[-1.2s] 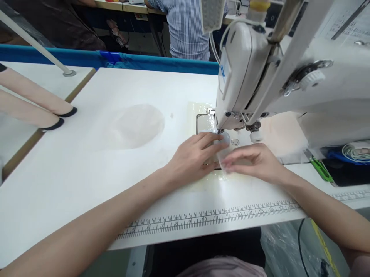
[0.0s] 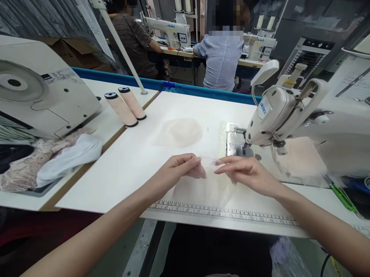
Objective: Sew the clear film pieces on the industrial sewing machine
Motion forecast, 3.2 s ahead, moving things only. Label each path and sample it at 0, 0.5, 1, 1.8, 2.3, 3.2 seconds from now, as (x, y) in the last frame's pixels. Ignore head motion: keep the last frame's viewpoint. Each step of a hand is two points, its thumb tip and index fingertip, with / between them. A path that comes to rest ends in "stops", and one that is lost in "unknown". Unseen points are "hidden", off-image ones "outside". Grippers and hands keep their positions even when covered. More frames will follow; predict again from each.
translucent film piece: (203, 183) (180, 154) (178, 131) (179, 134) (184, 133) (188, 131)
left hand: (203, 158)/(204, 175) (179, 130)/(179, 140) (178, 115)/(177, 118) (168, 115)/(170, 111) (185, 135)/(181, 120) (188, 142)/(182, 117)
right hand: (230, 173)/(215, 175) (208, 149)/(191, 127) (197, 124)/(185, 112) (196, 126)/(185, 116) (201, 120)/(198, 120) (209, 127)/(200, 125)

